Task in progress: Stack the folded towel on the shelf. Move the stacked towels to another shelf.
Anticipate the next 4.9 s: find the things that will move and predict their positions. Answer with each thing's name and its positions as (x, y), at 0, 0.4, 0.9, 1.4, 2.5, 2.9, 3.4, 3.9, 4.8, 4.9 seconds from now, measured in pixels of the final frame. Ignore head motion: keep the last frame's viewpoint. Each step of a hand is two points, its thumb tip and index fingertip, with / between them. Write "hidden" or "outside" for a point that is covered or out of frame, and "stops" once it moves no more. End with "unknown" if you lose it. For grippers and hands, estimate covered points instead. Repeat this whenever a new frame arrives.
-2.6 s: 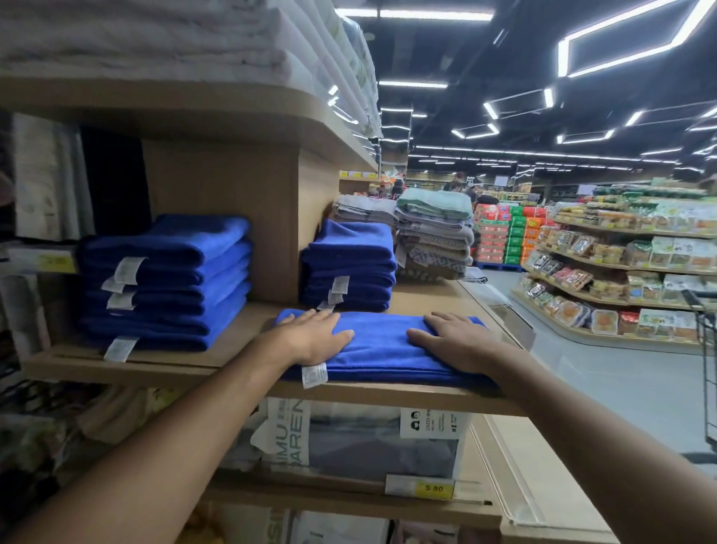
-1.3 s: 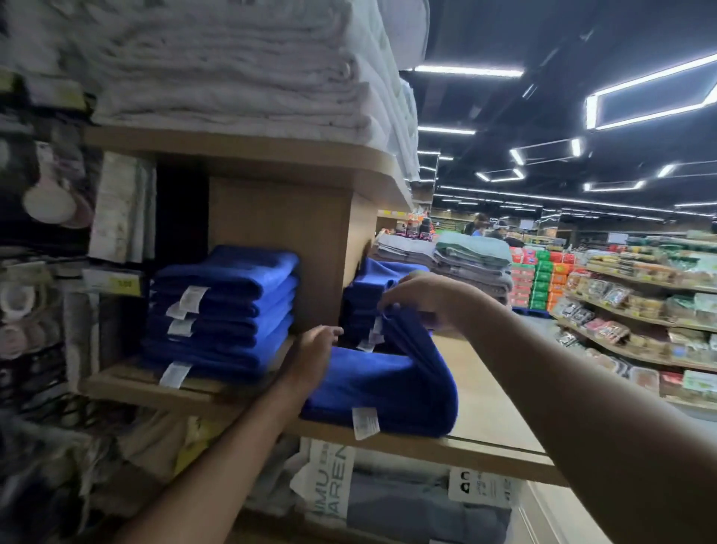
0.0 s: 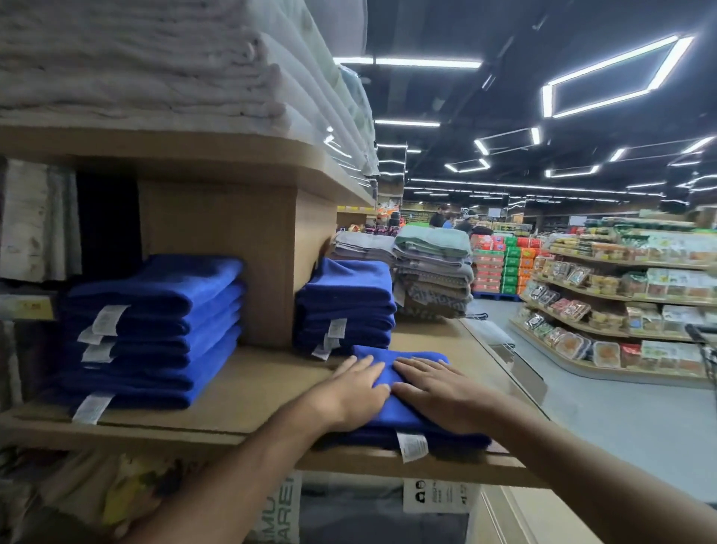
blue folded towel: (406, 398) (427, 388) (437, 384) (446, 384) (357, 275) (353, 273) (434, 231) outside (696, 355) (676, 342)
stack of blue towels: (347, 305) (347, 305) (347, 305) (347, 305) (359, 314) (365, 306) (444, 259) outside outside (697, 362)
left hand: (387, 379)/(383, 354) (418, 378)/(412, 350) (412, 383)/(403, 355) (407, 381)/(368, 335) (377, 264)/(346, 261) (370, 248)/(333, 264) (456, 200)/(408, 205) outside/(711, 269) (707, 338)/(660, 340) (688, 327)/(646, 330)
right hand: (393, 380)/(391, 358) (422, 378)/(415, 355) (436, 378)/(428, 362) (462, 363)/(457, 357) (396, 294)/(382, 314) (394, 269)/(371, 293) (463, 234)/(438, 264) outside outside (710, 346)/(698, 357)

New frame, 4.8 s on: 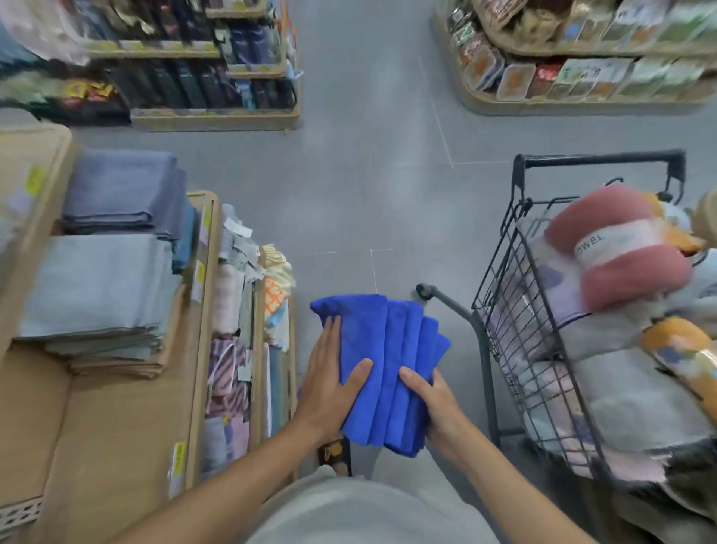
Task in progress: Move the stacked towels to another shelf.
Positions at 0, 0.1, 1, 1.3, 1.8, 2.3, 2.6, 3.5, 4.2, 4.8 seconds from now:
blue folded towel: (356, 359) (367, 304) (287, 44) (230, 2) outside outside outside outside outside outside
stack of blue towels: (381, 372) (389, 324) (307, 56) (250, 14) outside outside outside outside outside outside
left hand: (370, 351)/(343, 311) (378, 304)/(353, 271) (291, 52)/(264, 55) (233, 5)/(206, 14) outside/(73, 7) outside outside outside outside outside
right hand: (393, 370)/(395, 356) (402, 324)/(401, 314) (311, 51)/(308, 61) (254, 10)/(253, 30) outside/(122, 2) outside outside outside outside outside

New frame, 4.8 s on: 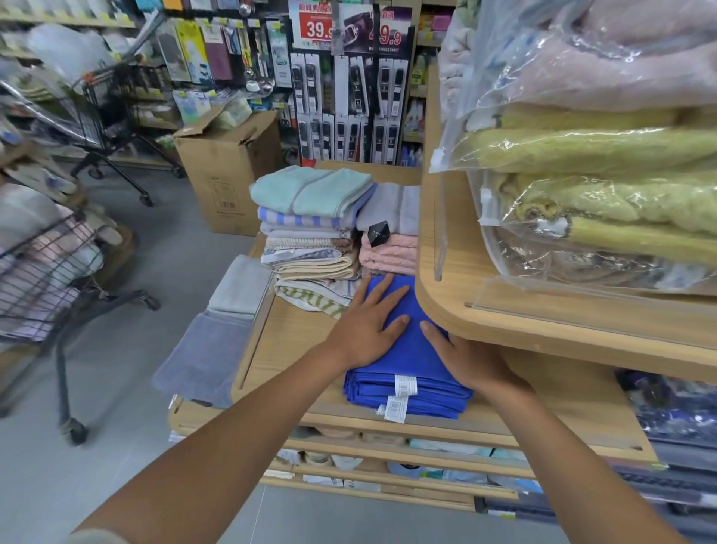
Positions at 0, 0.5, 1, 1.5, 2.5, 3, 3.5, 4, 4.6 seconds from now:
blue folded towel: (409, 337) (406, 322) stops
left hand: (407, 314)/(406, 285) (188, 450)/(203, 444) outside outside (62, 216)/(70, 224) (133, 177)/(135, 178) (234, 139)/(234, 142) (297, 128)/(299, 134) (386, 132)/(386, 131)
right hand: (430, 319)/(443, 315) (242, 408)/(224, 412) outside (5, 440)/outside (136, 243)/(137, 242) (200, 179)/(200, 175) (256, 160)/(260, 157) (321, 143)/(322, 145) (386, 135)/(390, 136)

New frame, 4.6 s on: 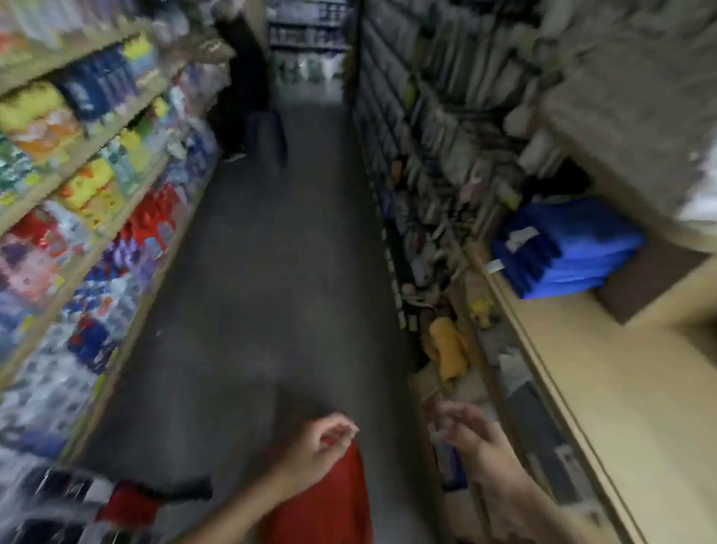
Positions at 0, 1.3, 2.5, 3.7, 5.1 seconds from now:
stack of blue towels: (566, 247) (591, 269) (704, 397) hidden hidden
left hand: (344, 447)/(353, 444) (578, 299)/(598, 283) (683, 394)/(637, 321) unknown
right hand: (448, 430)/(441, 419) (578, 351)/(582, 359) outside/(650, 405) unknown

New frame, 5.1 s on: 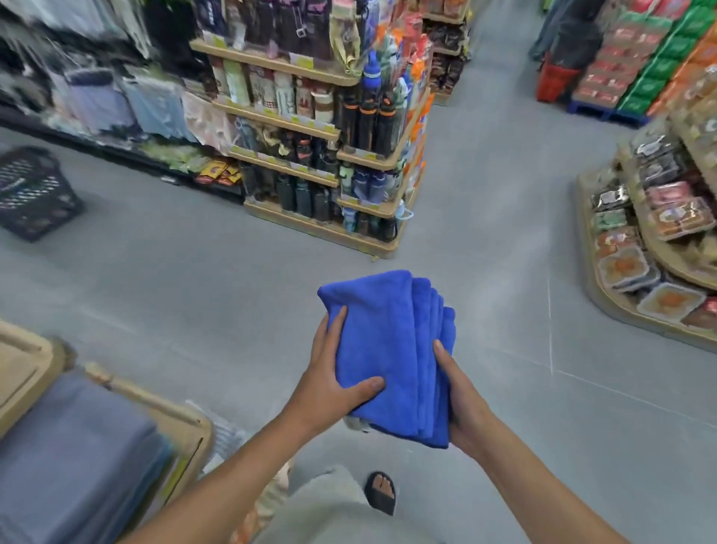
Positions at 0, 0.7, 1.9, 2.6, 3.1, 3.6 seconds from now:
stack of blue towels: (390, 357) (199, 177) outside outside outside outside
left hand: (386, 379)/(343, 306) (203, 177)/(134, 162) outside outside outside outside
right hand: (430, 341)/(405, 343) (212, 152)/(204, 176) outside outside outside outside

